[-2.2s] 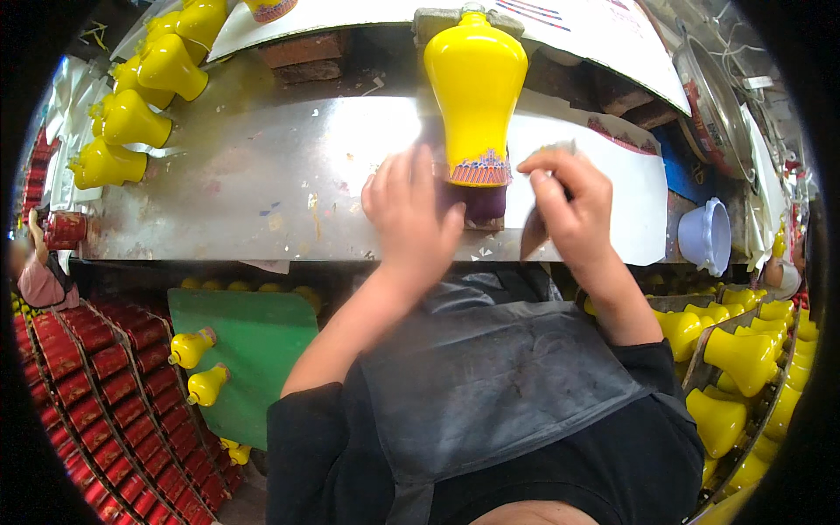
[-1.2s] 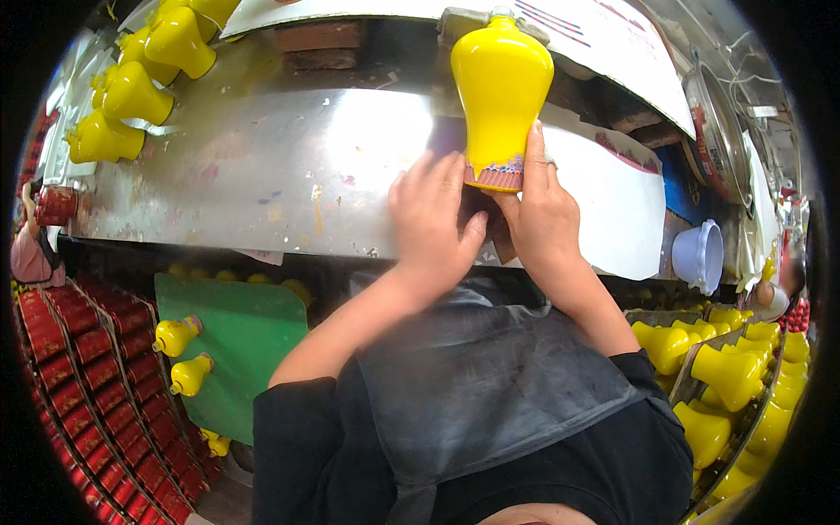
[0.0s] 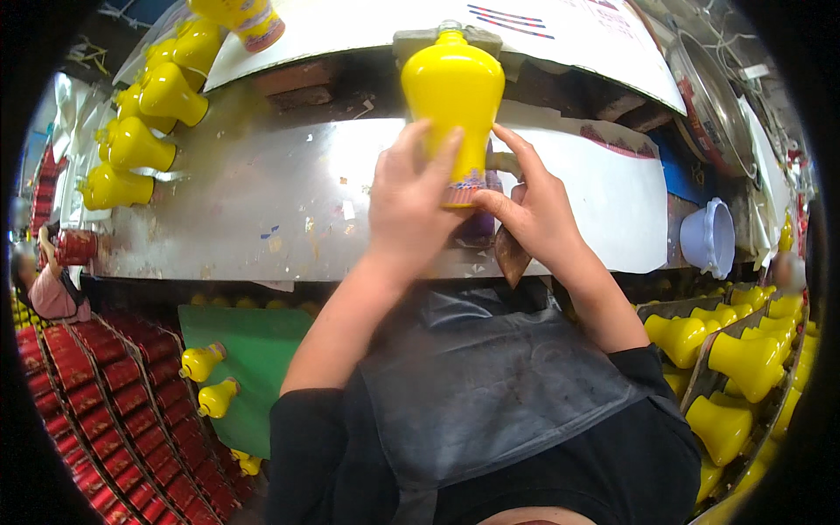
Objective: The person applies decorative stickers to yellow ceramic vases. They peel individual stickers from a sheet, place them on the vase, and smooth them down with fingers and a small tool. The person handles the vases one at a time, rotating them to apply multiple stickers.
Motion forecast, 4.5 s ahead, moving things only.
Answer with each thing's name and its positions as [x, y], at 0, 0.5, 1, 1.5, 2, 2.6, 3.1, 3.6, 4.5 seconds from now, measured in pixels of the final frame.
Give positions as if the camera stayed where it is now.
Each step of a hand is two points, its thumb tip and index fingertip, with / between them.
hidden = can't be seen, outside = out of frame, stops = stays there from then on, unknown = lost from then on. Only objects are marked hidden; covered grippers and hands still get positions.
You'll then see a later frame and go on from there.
brown scraper tool: [512, 252] [533, 254] [530, 247] [503, 274] [513, 271] [511, 251] [519, 252] [510, 240] [510, 245]
left hand: [464, 199]/[446, 129] [462, 206]/[424, 128] [452, 193]/[414, 131] [464, 197]/[444, 127] [458, 206]/[423, 127] [442, 188]/[413, 134] [464, 210]/[420, 128] [448, 180]/[417, 137] [442, 185]/[417, 140]
right hand: [477, 200]/[496, 131] [492, 203]/[495, 198] [501, 186]/[502, 187] [499, 222]/[472, 186] [509, 211]/[498, 170] [472, 187]/[467, 157] [485, 177]/[474, 156] [470, 176]/[466, 150] [473, 181]/[467, 149]

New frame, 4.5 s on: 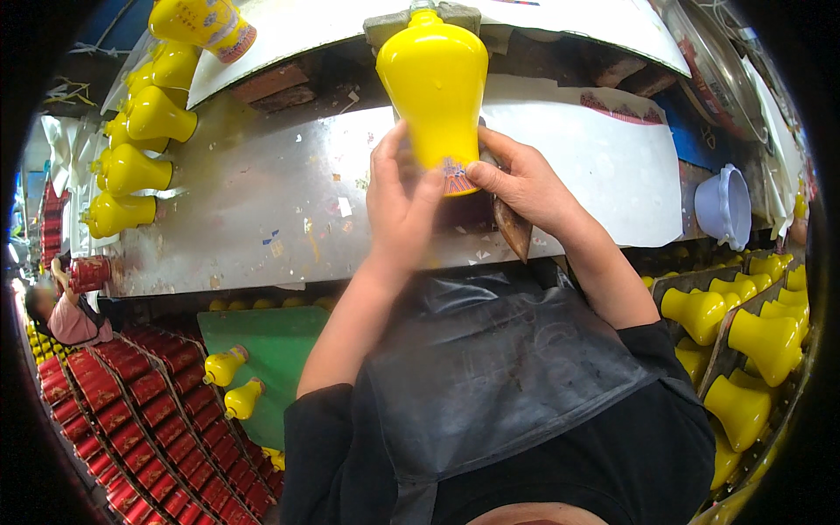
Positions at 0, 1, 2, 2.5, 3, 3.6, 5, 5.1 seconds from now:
brown scraper tool: [513, 228] [519, 230] [524, 232] [508, 235] [507, 235] [476, 143] [439, 177] [431, 154]
left hand: [435, 173]/[405, 128] [435, 182]/[415, 126] [422, 169]/[395, 121] [442, 179]/[399, 124] [448, 180]/[400, 124] [462, 187]/[397, 125] [460, 194]/[411, 122] [466, 195]/[413, 122]
right hand: [467, 166]/[459, 130] [477, 158]/[479, 113] [485, 162]/[474, 129] [467, 170]/[465, 125] [468, 169]/[467, 125] [486, 160]/[482, 132] [469, 172]/[452, 144] [459, 174]/[446, 147]

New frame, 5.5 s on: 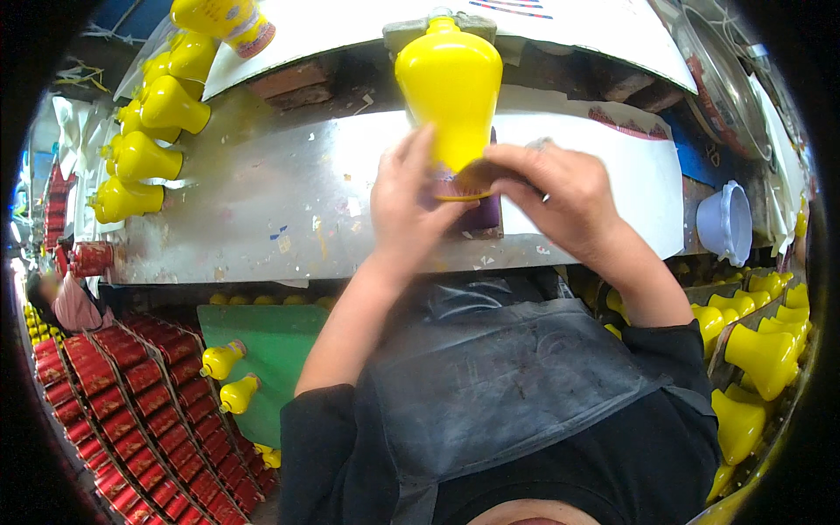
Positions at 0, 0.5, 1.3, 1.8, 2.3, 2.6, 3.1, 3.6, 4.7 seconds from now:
brown scraper tool: [483, 176] [511, 161] [510, 205] [515, 185] [496, 240] [501, 244] [503, 242] [467, 142] [497, 159]
pink and blue border sticker: [454, 188] [463, 182] [453, 184] [466, 184] [455, 186] [453, 183] [449, 184] [452, 187] [450, 163]
left hand: [466, 202]/[427, 125] [467, 191]/[432, 117] [462, 197]/[425, 114] [462, 194]/[414, 115] [452, 185]/[411, 119] [453, 185]/[411, 115] [464, 188]/[409, 116] [475, 192]/[414, 124] [479, 219]/[460, 170]
right hand: [505, 168]/[493, 138] [514, 168]/[521, 142] [517, 189]/[514, 166] [528, 174]/[516, 157] [471, 179]/[468, 149] [471, 183]/[468, 147] [478, 175]/[468, 146] [482, 158]/[465, 137] [496, 148]/[485, 121]

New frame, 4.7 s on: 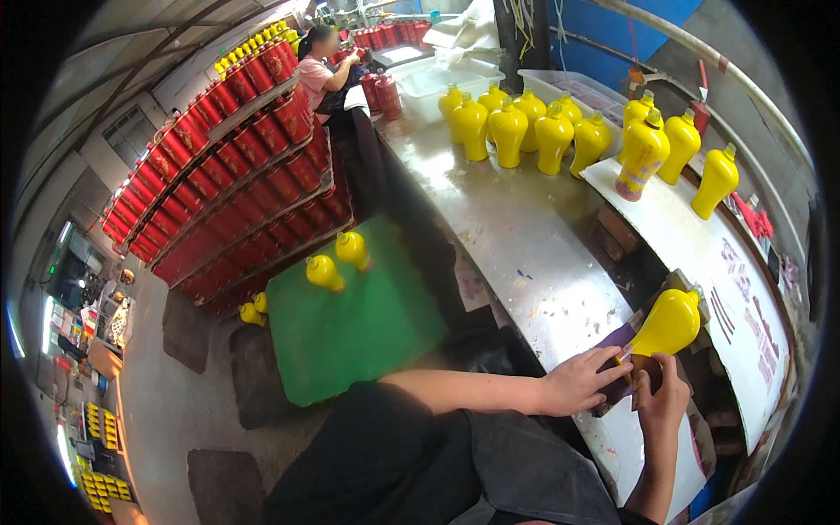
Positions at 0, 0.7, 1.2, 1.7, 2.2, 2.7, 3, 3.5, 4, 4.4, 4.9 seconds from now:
brown scraper tool: [646, 377] [642, 392] [635, 391] [645, 372] [649, 368] [663, 374] [629, 392] [626, 400] [624, 398] [631, 394] [658, 360]
left hand: [599, 397]/[628, 363] [608, 388]/[633, 368] [616, 378]/[648, 320] [613, 382]/[649, 317] [611, 380]/[647, 316] [620, 373]/[656, 317] [618, 366]/[658, 326] [617, 368]/[654, 322] [617, 369]/[655, 326] [611, 379]/[649, 322] [619, 379]/[652, 318]
right hand: [651, 372]/[663, 354] [651, 388]/[665, 374] [637, 392]/[652, 380] [648, 379]/[656, 365] [646, 380]/[660, 361] [655, 376]/[670, 361] [635, 387]/[645, 379] [635, 398]/[642, 389] [634, 397]/[643, 389] [641, 390]/[651, 380] [646, 374]/[663, 352]

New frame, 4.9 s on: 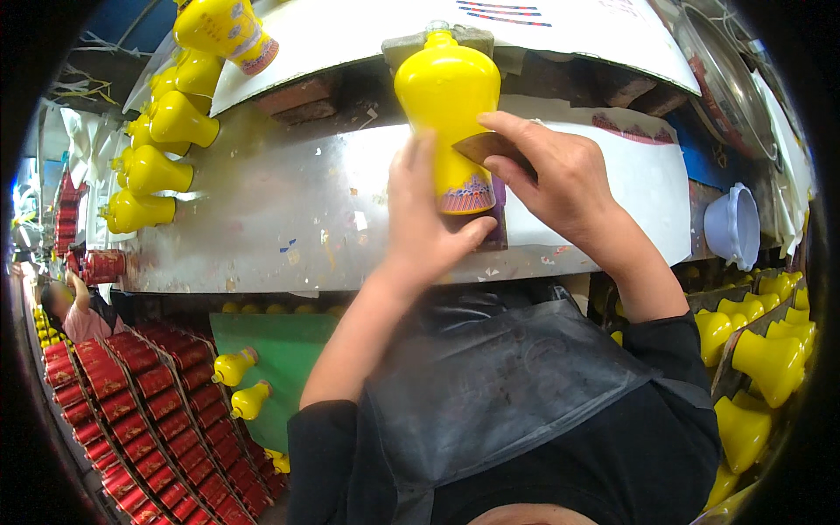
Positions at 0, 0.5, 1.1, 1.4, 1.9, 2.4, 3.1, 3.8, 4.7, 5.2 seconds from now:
yellow ceramic vase: [448, 113] [447, 111] [425, 92] [427, 89] [445, 114] [448, 114] [445, 95] [462, 97] [472, 99] [471, 101]
brown scraper tool: [488, 150] [487, 147] [483, 155] [472, 166] [455, 228] [506, 200] [529, 120] [529, 132] [618, 63] [625, 72]
pink and blue border sticker: [466, 197] [459, 197] [430, 186] [427, 189] [444, 212] [465, 206] [469, 205] [468, 208] [458, 214] [459, 214]
left hand: [477, 205]/[423, 127] [471, 218]/[417, 130] [408, 201]/[416, 136] [408, 202]/[421, 140] [445, 203]/[425, 145] [460, 153]/[383, 93] [464, 152]/[390, 97] [449, 136]/[393, 100] [431, 165]/[415, 121] [434, 162]/[415, 118]
right hand: [496, 174]/[483, 138] [497, 170]/[488, 141] [487, 155]/[491, 118] [477, 159]/[478, 123] [482, 224]/[478, 217] [481, 133]/[504, 92] [495, 65]/[463, 38] [489, 81]/[451, 50] [617, 27]/[610, 24] [623, 32]/[618, 34]

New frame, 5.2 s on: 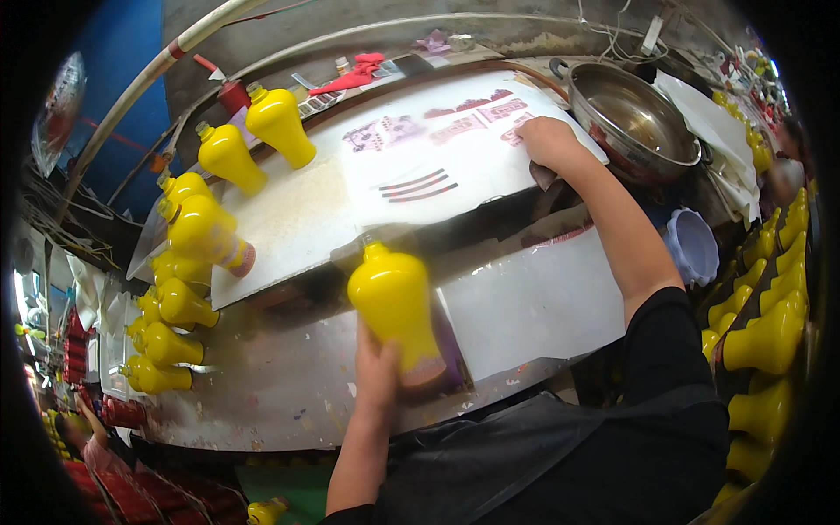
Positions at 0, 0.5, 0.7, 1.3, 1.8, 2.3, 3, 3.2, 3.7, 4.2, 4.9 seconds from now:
brown scraper tool: [542, 175] [540, 164] [544, 167] [529, 159] [563, 209] [569, 336] [594, 316] [659, 287] [690, 243] [686, 242] [495, 361]
pink and blue border sticker: [423, 373] [420, 367] [420, 367] hidden hidden hidden [421, 355] [410, 361] [401, 363] [417, 355] [432, 354]
translucent text label sticker: [512, 135] [517, 134] [516, 134] [510, 138] [515, 172] [485, 334] [544, 307] [646, 255] [694, 234] [687, 211] [379, 389]
left hand: [395, 336]/[375, 299] [382, 337]/[335, 303] [387, 341]/[348, 303] [453, 346]/[453, 319] [480, 301]/[465, 257] [453, 291]/[444, 284] [384, 315]/[346, 279] [379, 317]/[344, 285] [366, 319]/[346, 289] [380, 315]/[357, 282] [383, 308]/[376, 272]
right hand: [529, 137]/[526, 139] [535, 132]/[536, 133] [536, 134]/[534, 135] [511, 129]/[510, 125] [520, 164]/[519, 161] [508, 304]/[504, 287] [565, 255]/[561, 254] [662, 230]/[659, 228] [708, 217]/[710, 219] [693, 197]/[696, 195] [438, 312]/[439, 305]

